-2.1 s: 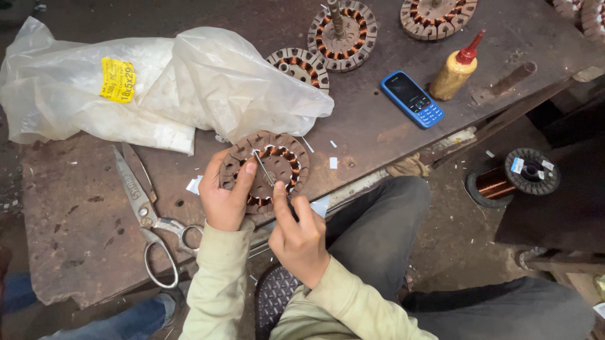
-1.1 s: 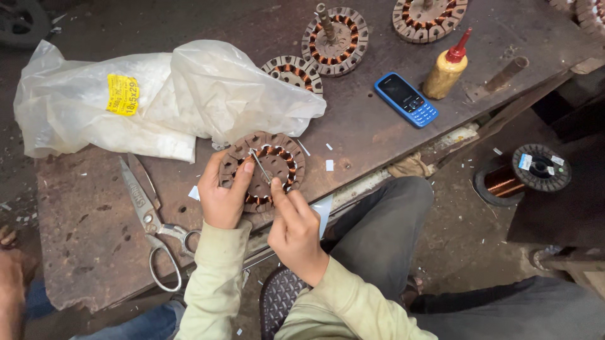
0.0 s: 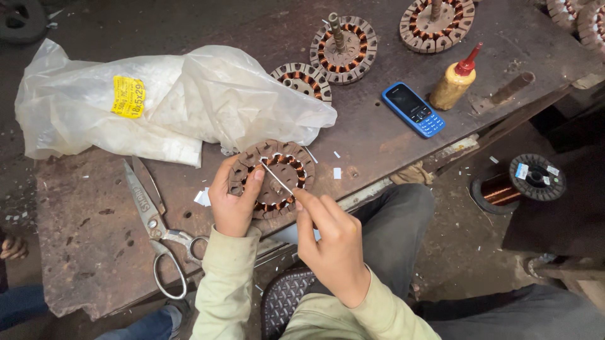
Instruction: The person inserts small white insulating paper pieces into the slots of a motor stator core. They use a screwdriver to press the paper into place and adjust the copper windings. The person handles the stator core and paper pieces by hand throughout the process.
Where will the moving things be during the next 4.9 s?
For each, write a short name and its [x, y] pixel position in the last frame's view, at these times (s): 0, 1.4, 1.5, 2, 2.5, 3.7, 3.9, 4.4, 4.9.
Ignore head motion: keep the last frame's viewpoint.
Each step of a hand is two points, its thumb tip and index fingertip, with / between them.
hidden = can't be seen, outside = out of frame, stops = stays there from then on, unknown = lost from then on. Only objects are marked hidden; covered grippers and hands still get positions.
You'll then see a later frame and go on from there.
copper-wound stator core: [271, 178] [272, 180] [272, 180] [265, 180] [261, 179] [259, 189] [262, 190] [268, 188] [274, 191]
black-handled screwdriver: [291, 194] [301, 190] [305, 185] [297, 159] [261, 160] [285, 173] [284, 173] [288, 169] [289, 164]
left hand: [261, 172]/[251, 158] [260, 171]/[251, 158] [260, 172]/[251, 158] [257, 174]/[246, 159] [254, 172]/[244, 159] [239, 182]/[233, 170] [242, 178]/[235, 166] [245, 176]/[238, 165] [249, 180]/[243, 167]
right hand: [304, 208]/[296, 191] [309, 199]/[308, 190] [312, 194]/[310, 185] [322, 166]/[306, 160] [298, 178]/[281, 167] [267, 168]/[272, 146] [270, 167]/[273, 146] [280, 167]/[280, 147] [277, 167]/[279, 148]

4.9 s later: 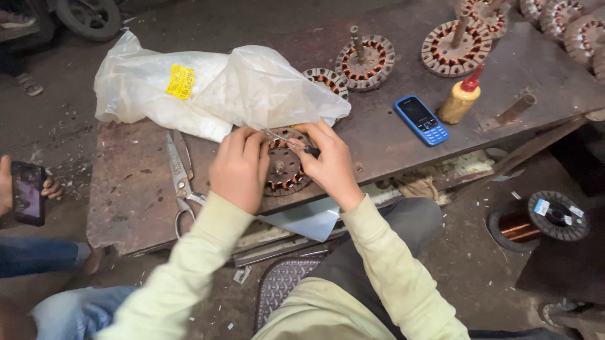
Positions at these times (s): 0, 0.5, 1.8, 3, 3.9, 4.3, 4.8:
copper-wound stator core: [283, 163] [281, 164] [295, 163] [282, 161] [295, 191] stops
black-handled screwdriver: [299, 144] [294, 141] [334, 161] [381, 131] [294, 133] [294, 143] [294, 142]
left hand: [264, 150]/[261, 138] [268, 152]/[260, 141] [290, 164]/[266, 143] [287, 174]/[264, 144] [294, 209]/[290, 182] [286, 216]/[294, 186] [286, 211]/[294, 184]
right hand: [289, 145]/[293, 130] [289, 143]/[296, 130] [320, 159]/[325, 142] [373, 127]/[382, 116] [307, 74]/[289, 102] [304, 80]/[300, 111] [301, 79]/[301, 109]

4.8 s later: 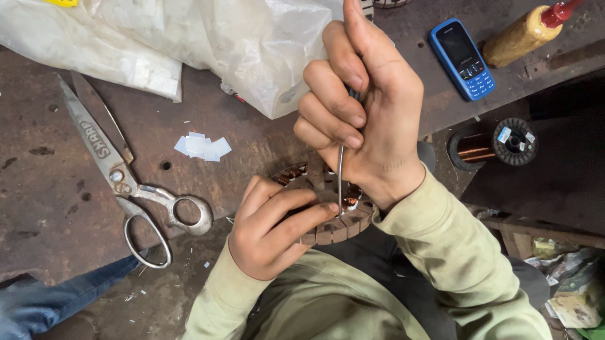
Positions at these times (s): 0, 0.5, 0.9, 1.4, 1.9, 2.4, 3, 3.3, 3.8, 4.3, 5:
copper-wound stator core: [322, 208] [324, 205] [325, 206] [326, 205] [326, 204] [325, 205] [322, 203] [318, 191] [306, 186] [330, 208] [334, 199]
black-handled screwdriver: [341, 146] [342, 141] [342, 140] [344, 135] [342, 133] [340, 135] [335, 138] [454, 107] [377, 98] stops
small white insulating paper piece: hidden hidden hidden hidden hidden hidden hidden [324, 206] [313, 190] [348, 219] [347, 215]
left hand: [309, 234]/[328, 204] [312, 230]/[334, 198] [313, 230]/[337, 195] [312, 228]/[339, 194] [318, 228]/[337, 193] [322, 229]/[337, 194] [320, 226]/[331, 187] [323, 211]/[305, 176] [305, 201]/[289, 168] [331, 207]/[314, 174] [316, 207]/[313, 176]
right hand: [365, 2]/[366, 81] outside/[365, 73] outside/[364, 72] outside/[364, 72] outside/[361, 71] outside/[358, 70] [348, 5]/[353, 76] [520, 15]/[490, 43] [410, 96]/[435, 74] [362, 236]/[359, 225] [345, 226]/[360, 218]

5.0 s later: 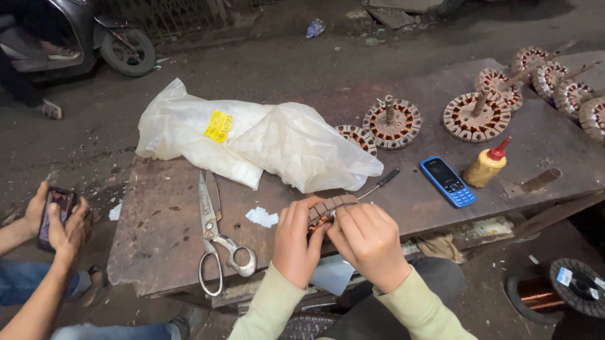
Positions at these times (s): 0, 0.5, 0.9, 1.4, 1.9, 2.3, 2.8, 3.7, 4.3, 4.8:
copper-wound stator core: [329, 212] [328, 210] [334, 209] [335, 213] [341, 213] [336, 215] [331, 215] [330, 216] [330, 218] [303, 234]
small white insulating paper piece: [333, 214] [336, 213] [340, 208] [364, 212] [367, 208] [369, 205] [364, 212] [369, 222] [409, 203] [392, 222]
left hand: [322, 225]/[319, 201] [324, 224]/[320, 201] [330, 220]/[321, 200] [334, 223]/[322, 201] [337, 216]/[325, 200] [335, 217]/[323, 203] [327, 224]/[314, 202] [327, 225]/[317, 203] [326, 224]/[315, 206] [289, 237]/[280, 227]
right hand: [333, 225]/[338, 214] [338, 218]/[343, 210] [347, 216]/[347, 203] [364, 215]/[372, 211] [373, 211]/[374, 202] [375, 208]/[374, 200] [372, 214]/[369, 208] [376, 224]/[372, 221] [413, 207]/[415, 202] [393, 214]/[395, 213]

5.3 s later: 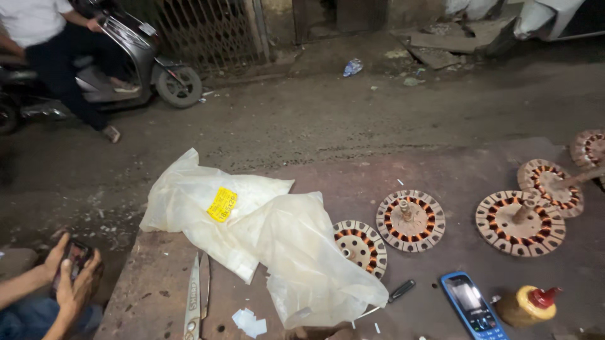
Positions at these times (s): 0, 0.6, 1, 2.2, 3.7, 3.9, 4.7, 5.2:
small white insulating paper piece: [420, 339] [425, 335] [421, 336] outside outside outside outside outside
right hand: [423, 318]/[424, 316] outside outside outside outside outside outside outside

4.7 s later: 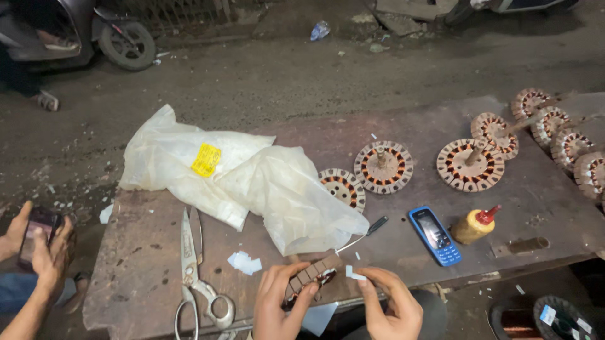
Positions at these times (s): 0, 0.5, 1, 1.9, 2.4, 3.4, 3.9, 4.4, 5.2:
copper-wound stator core: [313, 279] [307, 271] [306, 269] [305, 266] [302, 264] [302, 262] [305, 266] [304, 267] [310, 290]
small white insulating paper piece: [358, 277] [329, 269] [325, 272] [318, 270] [312, 265] [309, 263] [311, 266] [313, 270] hidden
left hand: [312, 287]/[304, 265] [310, 281]/[304, 263] [309, 279]/[302, 257] [309, 278]/[302, 255] [307, 277]/[300, 254] [302, 274]/[298, 252] [303, 283]/[302, 254] [314, 283]/[300, 255] [313, 311]/[303, 281]
right hand: [364, 282]/[366, 273] [341, 274]/[341, 270] [332, 277]/[332, 270] [328, 274]/[327, 271] [325, 284]/[316, 266] [319, 283]/[311, 265] [320, 287]/[311, 273] [316, 283]/[317, 245] [313, 314]/[321, 280]

